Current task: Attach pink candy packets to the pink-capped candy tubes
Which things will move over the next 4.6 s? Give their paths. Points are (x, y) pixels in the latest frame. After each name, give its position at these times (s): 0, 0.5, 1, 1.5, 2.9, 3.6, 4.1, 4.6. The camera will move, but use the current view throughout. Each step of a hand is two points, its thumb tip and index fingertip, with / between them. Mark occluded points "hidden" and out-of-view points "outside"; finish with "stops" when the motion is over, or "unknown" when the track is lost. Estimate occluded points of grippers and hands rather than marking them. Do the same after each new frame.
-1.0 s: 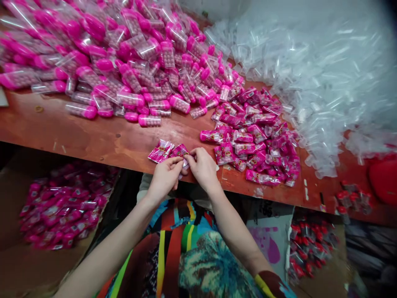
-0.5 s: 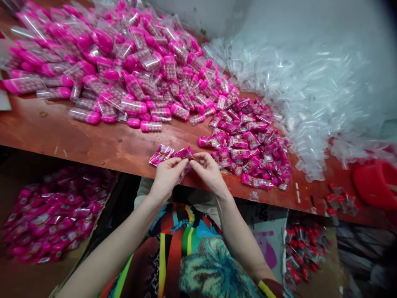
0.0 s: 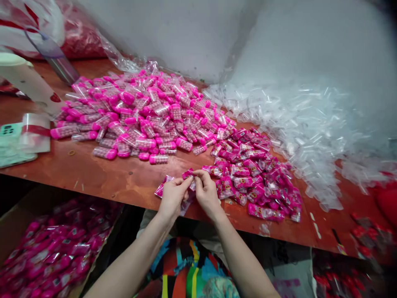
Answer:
pink printed candy packet: (189, 175) (184, 166) (179, 169) (199, 182) (203, 191) (203, 192) (226, 184) hidden
pink-capped candy tube: (200, 150) (198, 151) (202, 166) (216, 191) (211, 199) (205, 195) (226, 185) hidden
left hand: (194, 178)/(189, 189) (186, 167)/(180, 174) (183, 172)/(174, 179) (200, 185)/(194, 189) (212, 196)/(208, 207) (212, 203)/(208, 214) (218, 208)/(220, 214) (190, 196)/(191, 198)
right hand: (196, 179)/(193, 175) (198, 147)/(199, 147) (201, 170)/(204, 160) (214, 195)/(219, 183) (211, 207)/(212, 194) (209, 206)/(208, 189) (231, 193)/(230, 185) (191, 190)/(193, 194)

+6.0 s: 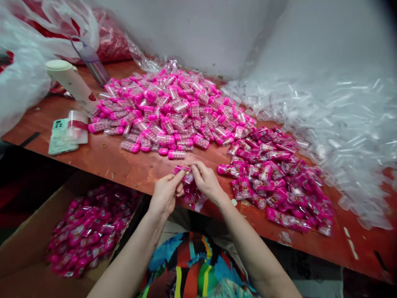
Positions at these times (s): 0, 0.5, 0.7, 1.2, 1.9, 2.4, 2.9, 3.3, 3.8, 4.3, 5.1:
pink printed candy packet: (183, 172) (165, 171) (177, 169) (205, 179) (216, 183) (217, 188) (263, 175) hidden hidden hidden hidden
pink-capped candy tube: (177, 155) (184, 152) (198, 174) (217, 191) (220, 196) (218, 191) (263, 176) hidden hidden hidden hidden
pink printed candy packet: hidden hidden hidden hidden hidden hidden hidden (201, 183) (205, 180) (202, 164) (176, 176)
left hand: (188, 172)/(180, 182) (169, 168)/(161, 177) (180, 167)/(173, 175) (206, 176)/(200, 184) (224, 191)/(220, 200) (227, 197)/(222, 208) (234, 202)/(236, 210) (207, 190)/(207, 196) (211, 186)/(206, 195) (201, 165)/(198, 171) (180, 174)/(174, 173)
right hand: (193, 167)/(187, 166) (184, 157)/(183, 155) (202, 172)/(198, 171) (223, 192)/(217, 190) (225, 198)/(225, 188) (224, 201)/(222, 190) (262, 194)/(273, 184) (206, 184)/(208, 186) (212, 186)/(214, 181) (207, 164)/(203, 161) (205, 159)/(208, 154)

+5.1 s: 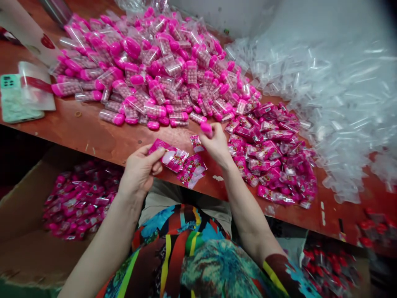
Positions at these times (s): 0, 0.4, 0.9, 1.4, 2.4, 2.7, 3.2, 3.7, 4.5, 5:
pink printed candy packet: (166, 154) (207, 170) (210, 180) (210, 172) (212, 178) (209, 174) (211, 174) (215, 179) hidden hidden
pink-capped candy tube: (208, 131) (228, 173) (230, 178) (230, 185) (219, 187) (217, 187) (214, 186) (216, 182) hidden hidden
left hand: (171, 152)/(164, 150) (214, 176)/(209, 170) (219, 178)/(209, 184) (213, 174)/(205, 179) (224, 184)/(217, 193) (220, 180)/(214, 188) (221, 186)/(215, 195) (228, 195)/(224, 201) (200, 174)/(198, 173) (204, 170)/(198, 181)
right hand: (200, 136)/(204, 131) (213, 175)/(216, 170) (217, 177)/(219, 172) (230, 179)/(222, 184) (214, 191)/(216, 173) (222, 189)/(214, 175) (218, 188)/(213, 171) (223, 180)/(213, 171) (204, 163)/(205, 166) (208, 164)/(207, 168)

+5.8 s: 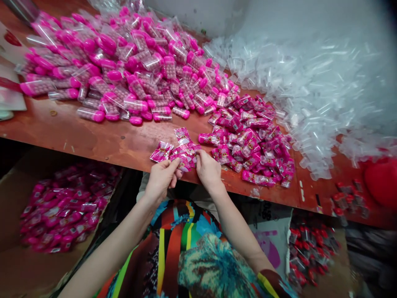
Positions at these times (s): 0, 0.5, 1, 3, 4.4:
pink printed candy packet: (187, 155) (185, 149) (164, 132) (214, 149) (202, 159)
pink-capped candy tube: (181, 112) (181, 112) (181, 112) hidden (204, 168)
left hand: (182, 158)/(180, 171) (189, 152)/(183, 164) (162, 131)/(159, 140) (210, 149)/(210, 153) (207, 163)/(208, 168)
right hand: (199, 156)/(197, 151) (189, 154)/(190, 147) (181, 123)/(176, 121) (199, 171)/(195, 171) (201, 173)/(208, 155)

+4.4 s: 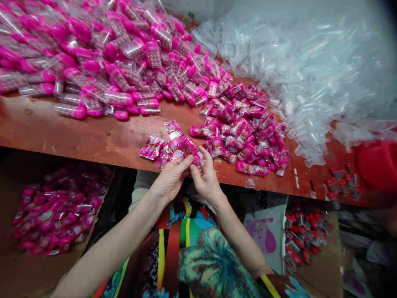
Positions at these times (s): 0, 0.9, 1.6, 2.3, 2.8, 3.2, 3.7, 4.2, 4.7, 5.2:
pink printed candy packet: (191, 152) (208, 143) hidden hidden hidden hidden hidden hidden hidden hidden
pink-capped candy tube: (196, 161) (208, 145) hidden hidden hidden hidden hidden hidden hidden hidden
pink printed candy packet: hidden hidden (194, 154) (183, 147) (173, 135) (135, 133) (140, 134) (173, 146) (182, 151) (184, 152)
pink-capped candy tube: (148, 103) (148, 103) (148, 103) (148, 103) (148, 103) (147, 104) (174, 123) (206, 160) (204, 168) (198, 167)
left hand: (196, 156)/(198, 161) (195, 156)/(199, 164) (199, 163)/(196, 168) (180, 155)/(174, 166) (178, 138)/(177, 149) (133, 132)/(134, 144) (138, 135)/(137, 142) (171, 145)/(170, 151) (179, 151)/(177, 156) (185, 153)/(183, 161)
right hand: (191, 167)/(198, 148) (213, 150)/(213, 143) (202, 166)/(200, 167) (195, 156)/(196, 149) (184, 140)/(182, 135) (149, 110)/(150, 101) (177, 120)/(177, 127) (201, 158)/(202, 160) (208, 159)/(195, 156) (202, 163)/(199, 167)

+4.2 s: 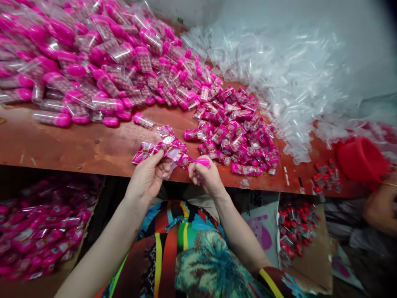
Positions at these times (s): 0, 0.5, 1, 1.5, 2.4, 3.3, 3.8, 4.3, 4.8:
pink printed candy packet: (167, 152) (177, 158) (179, 159) (181, 162) (186, 162) (209, 143) hidden hidden hidden
pink-capped candy tube: (202, 165) (200, 172) (194, 172) (191, 177) (190, 171) (209, 144) hidden hidden hidden
pink printed candy packet: hidden hidden hidden hidden hidden hidden (185, 160) (172, 149) (128, 140)
left hand: (166, 152)/(165, 158) (174, 157)/(172, 162) (181, 159)/(179, 167) (180, 159)/(177, 169) (192, 168)/(190, 182) (193, 172)/(197, 178) (188, 169)/(186, 173) (178, 155)/(171, 168) (129, 140)/(127, 154)
right hand: (196, 163)/(198, 165) (204, 164)/(191, 161) (198, 169)/(195, 172) (193, 173)/(191, 176) (190, 174)/(193, 161) (214, 156)/(216, 146) (192, 165)/(192, 169) (180, 156)/(181, 150) (149, 123)/(146, 120)

